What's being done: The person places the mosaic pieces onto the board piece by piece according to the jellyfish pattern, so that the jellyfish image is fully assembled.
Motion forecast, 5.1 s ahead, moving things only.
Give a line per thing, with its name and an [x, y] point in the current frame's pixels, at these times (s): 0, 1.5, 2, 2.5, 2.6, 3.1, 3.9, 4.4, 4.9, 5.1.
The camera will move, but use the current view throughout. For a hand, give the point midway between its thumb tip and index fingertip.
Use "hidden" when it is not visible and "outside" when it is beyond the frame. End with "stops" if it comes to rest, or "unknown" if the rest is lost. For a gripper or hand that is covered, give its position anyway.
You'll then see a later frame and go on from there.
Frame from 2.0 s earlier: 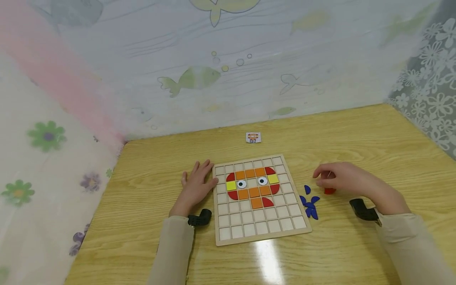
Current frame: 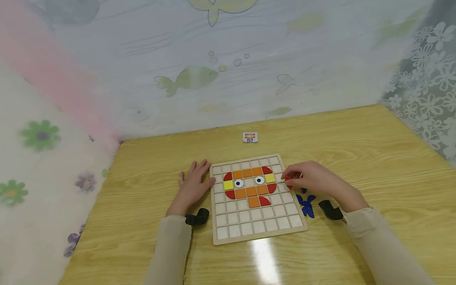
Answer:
red quarter-circle piece: [289, 182] [243, 199] [244, 203] stops
right hand: [281, 182] [241, 197] [240, 200] [240, 202] [240, 200] [249, 185] [294, 181] [299, 187] [297, 184] [297, 184]

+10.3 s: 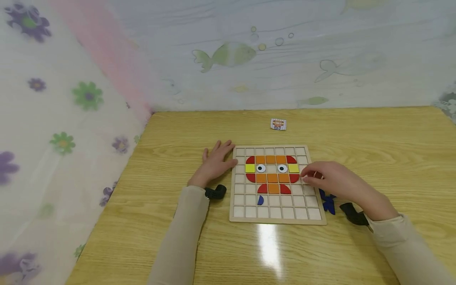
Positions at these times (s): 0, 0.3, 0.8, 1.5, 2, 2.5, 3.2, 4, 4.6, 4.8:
blue semicircle piece: [333, 196] [333, 196] [333, 196] [332, 191] [329, 187] [321, 177] [283, 192] [264, 213] stops
right hand: [299, 179] [316, 183] [327, 191] [328, 192] [324, 189] [314, 181] [278, 195] [260, 208] stops

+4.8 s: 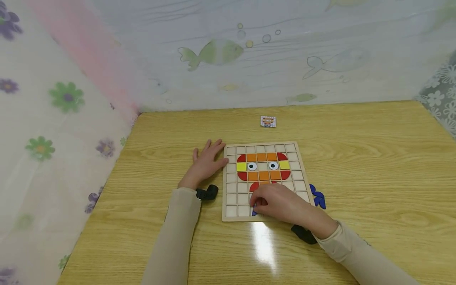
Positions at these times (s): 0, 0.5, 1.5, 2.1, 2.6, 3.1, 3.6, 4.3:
blue semicircle piece: [313, 189] [313, 189] [313, 189] [314, 185] [312, 183] [310, 178] [291, 185] [269, 197]
right hand: [250, 208] [253, 205] [306, 180] [310, 185] [309, 184] [304, 178] [286, 184] [265, 193]

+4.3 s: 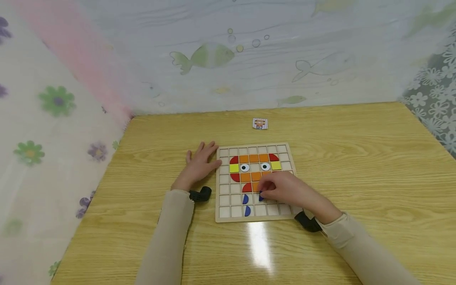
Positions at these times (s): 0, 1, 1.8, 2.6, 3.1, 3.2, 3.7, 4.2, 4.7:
blue semicircle piece: [308, 190] [308, 190] [308, 190] [308, 190] [308, 189] [307, 188] [308, 187] [305, 183] [304, 182]
right hand: [257, 193] [255, 196] [264, 188] [296, 181] [301, 187] [301, 187] [301, 188] [299, 186] [298, 184]

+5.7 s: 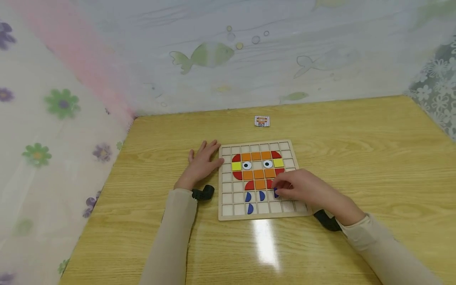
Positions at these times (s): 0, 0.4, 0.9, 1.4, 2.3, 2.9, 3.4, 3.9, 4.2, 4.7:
blue semicircle piece: [276, 192] [266, 201] [264, 207] stops
blue semicircle piece: [315, 193] [315, 193] [315, 193] [315, 193] [315, 193] [315, 193] [315, 193] [315, 187] [313, 183] [300, 180]
right hand: [272, 192] [262, 199] [260, 205] [259, 205] [260, 205] [283, 182] [303, 186] [307, 188] [309, 186] [296, 180]

